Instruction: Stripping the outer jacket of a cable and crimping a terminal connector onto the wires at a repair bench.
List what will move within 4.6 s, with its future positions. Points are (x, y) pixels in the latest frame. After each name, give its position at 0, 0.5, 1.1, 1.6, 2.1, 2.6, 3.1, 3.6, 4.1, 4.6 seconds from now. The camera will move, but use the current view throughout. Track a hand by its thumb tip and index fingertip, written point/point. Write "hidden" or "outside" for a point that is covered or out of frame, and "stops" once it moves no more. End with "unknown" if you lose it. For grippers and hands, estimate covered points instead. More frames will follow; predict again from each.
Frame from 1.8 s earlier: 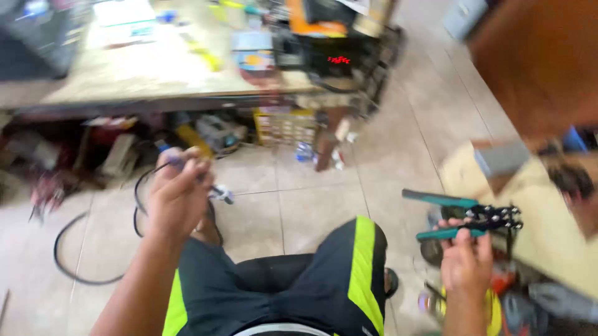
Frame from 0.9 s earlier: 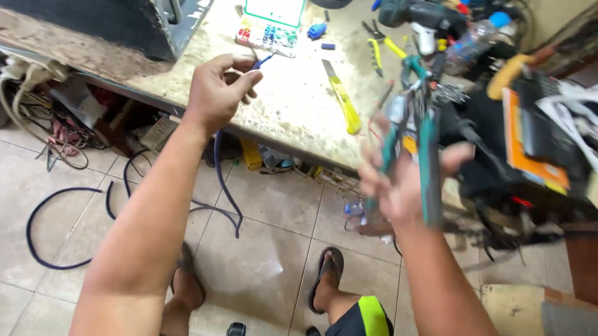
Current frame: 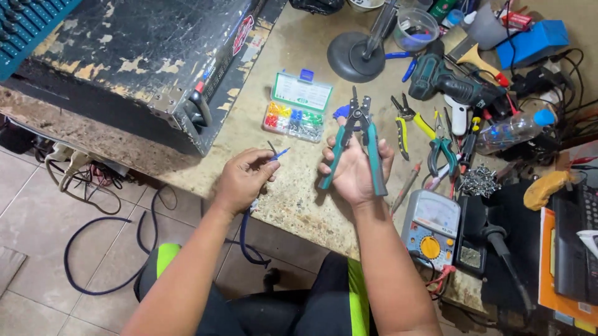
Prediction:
teal-handled crimping tool: (355, 140) (355, 141) (335, 159) (321, 168) (318, 160) (317, 160) (320, 157) (324, 184) (321, 197) (320, 199)
dark blue cable with blue ferrule tip: (254, 198) (252, 203) (250, 207) (248, 190) (246, 188) (244, 188) (247, 194) (269, 169) (288, 180) (286, 180)
left hand: (276, 163)/(274, 154) (276, 164)/(273, 155) (273, 167)/(272, 156) (257, 156)/(261, 142) (255, 152)/(260, 145) (257, 154)/(264, 145) (254, 149)/(262, 137) (284, 160)/(284, 161) (297, 178)/(299, 172) (295, 175)/(299, 175)
right hand: (385, 141)/(338, 119) (376, 148)/(343, 119) (354, 157)/(313, 142) (339, 162)/(303, 153) (335, 162)/(296, 150) (335, 161)/(296, 147) (341, 162)/(302, 140) (338, 184)/(308, 163) (333, 188)/(304, 193) (330, 190)/(302, 198)

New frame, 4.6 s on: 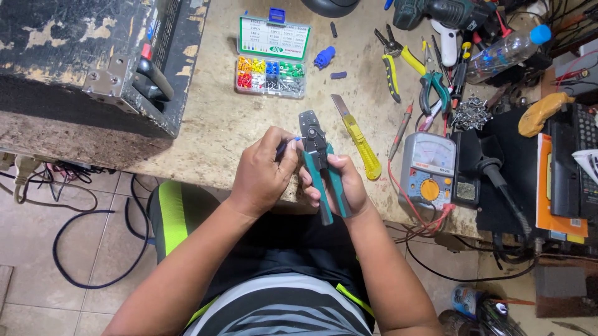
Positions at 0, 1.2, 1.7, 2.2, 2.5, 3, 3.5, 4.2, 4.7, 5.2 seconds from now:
teal-handled crimping tool: (320, 163) (313, 170) (315, 171) (315, 171) (314, 172) (314, 172) (317, 176) (318, 176) (320, 174) (322, 172)
dark blue cable with blue ferrule tip: (282, 149) (269, 143) (277, 147) (277, 147) (271, 146) (269, 144) (271, 148) (275, 152) (283, 164) (287, 171)
left hand: (292, 143)/(296, 142) (281, 133)/(282, 133) (288, 140)/(289, 140) (286, 140)/(289, 141) (282, 137)/(286, 137) (283, 136)/(284, 135) (279, 141)/(282, 139) (285, 144)/(286, 144) (299, 159)/(301, 160) (310, 166)/(311, 166)
right hand: (330, 152)/(301, 165) (320, 171)/(289, 167) (322, 171)/(293, 172) (323, 170)/(295, 174) (323, 173)/(292, 174) (323, 172)/(292, 177) (327, 184)/(290, 170) (327, 181)/(295, 176) (328, 176)/(299, 177) (335, 167)/(306, 185)

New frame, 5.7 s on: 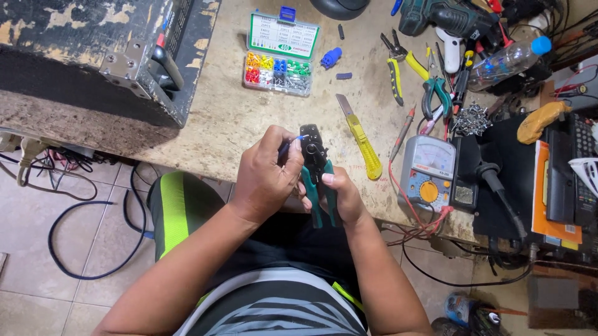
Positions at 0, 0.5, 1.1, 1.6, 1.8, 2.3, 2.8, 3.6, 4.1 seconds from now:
teal-handled crimping tool: (318, 171) (311, 170) (304, 169) (307, 170) (308, 171) (308, 171) (307, 171) (299, 169) (299, 169)
dark blue cable with blue ferrule tip: (284, 151) (278, 142) (282, 138) (290, 137) (291, 138) (294, 138) (293, 138) (283, 138) (285, 138)
left hand: (297, 145)/(297, 145) (285, 137)/(285, 135) (284, 138)/(284, 136) (287, 142)/(287, 140) (287, 142)/(287, 139) (288, 145)/(289, 141) (287, 145)/(289, 140) (279, 144)/(279, 139) (278, 145)/(280, 141)
right hand: (324, 177)/(301, 186) (315, 181)/(296, 183) (304, 181)/(293, 181) (310, 179)/(290, 169) (311, 180)/(291, 171) (312, 183)/(292, 173) (306, 184)/(291, 180) (288, 181)/(287, 190) (287, 177)/(287, 195)

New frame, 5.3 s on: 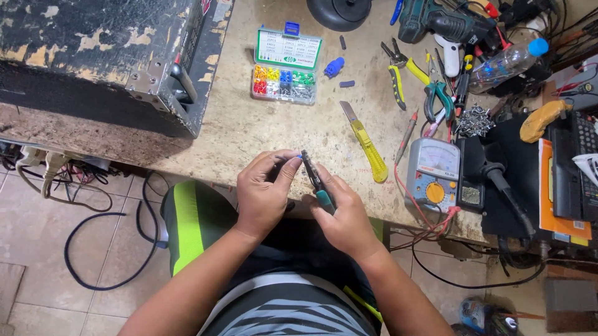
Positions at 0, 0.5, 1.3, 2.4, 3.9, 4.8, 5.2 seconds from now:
teal-handled crimping tool: (316, 183) (316, 190) (326, 191) (331, 194) (340, 191) (333, 191) (332, 191)
dark blue cable with blue ferrule tip: (278, 171) (273, 194) (275, 211) (280, 214) (289, 213) (290, 202) (296, 205)
left hand: (297, 155)/(297, 152) (288, 157)/(291, 157) (294, 178)/(300, 181) (294, 187)/(302, 187) (306, 182)/(313, 181) (297, 182)/(300, 180) (298, 183)/(301, 179)
right hand: (304, 199)/(311, 158) (304, 210)/(315, 167) (323, 203)/(324, 164) (335, 204)/(325, 171) (347, 203)/(335, 173) (328, 201)/(343, 168) (329, 203)/(342, 168)

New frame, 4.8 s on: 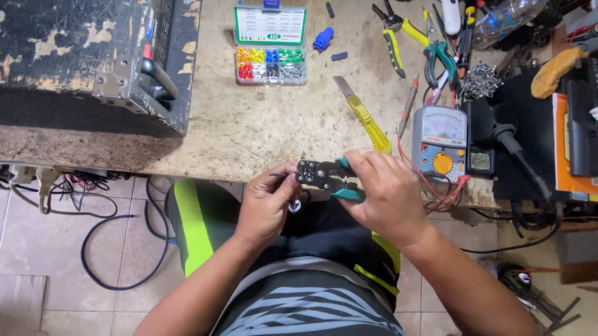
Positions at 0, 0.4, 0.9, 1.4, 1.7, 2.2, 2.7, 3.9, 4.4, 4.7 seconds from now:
teal-handled crimping tool: (336, 178) (335, 179) (336, 180) (338, 182) (340, 181) (337, 126) (342, 115) stops
dark blue cable with blue ferrule tip: (292, 194) (299, 197) (299, 198) (300, 202) (300, 202) (281, 197) (279, 176) (297, 177) (295, 182) (291, 186)
left hand: (297, 172)/(301, 170) (299, 174)/(301, 169) (298, 176)/(296, 173) (300, 175)/(299, 174) (302, 175)/(304, 174) (277, 163)/(276, 159) (294, 174)/(287, 162) (307, 182)/(304, 169) (302, 182)/(303, 170) (297, 183)/(301, 176)
right hand: (332, 188)/(344, 153) (333, 190)/(343, 153) (333, 193)/(340, 156) (339, 191)/(344, 164) (342, 193)/(346, 165) (327, 152)/(358, 107) (299, 175)/(297, 160) (311, 169)/(315, 158) (308, 175)/(315, 166) (311, 177)/(310, 177)

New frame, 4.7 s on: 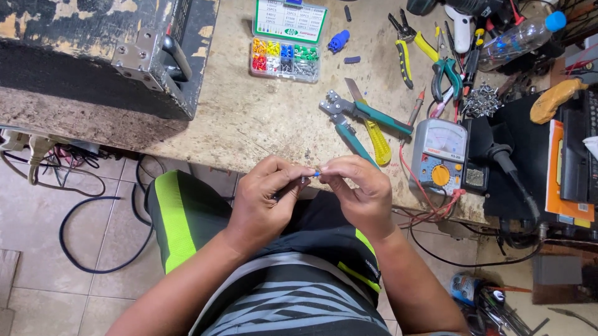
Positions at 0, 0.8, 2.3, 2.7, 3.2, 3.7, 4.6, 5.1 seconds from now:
teal-handled crimping tool: (355, 116) (355, 116) (336, 166) (336, 171) (336, 172) (337, 173) (344, 176) (347, 170)
dark blue cable with blue ferrule tip: (301, 179) (282, 178) (275, 183) (280, 184) (281, 187) (287, 187) (287, 196) (288, 192)
left hand: (308, 177)/(313, 171) (302, 168)/(307, 160) (290, 145)/(298, 144) (290, 149)/(297, 149) (291, 151)/(298, 153) (293, 158)/(298, 156) (298, 166)/(310, 168) (299, 161)/(308, 163)
right hand: (321, 173)/(320, 172) (333, 151)/(348, 133) (332, 189)/(355, 141) (335, 193)/(356, 147) (337, 194)/(354, 149) (339, 194)/(353, 154) (349, 194)/(357, 148) (348, 185)/(366, 137)

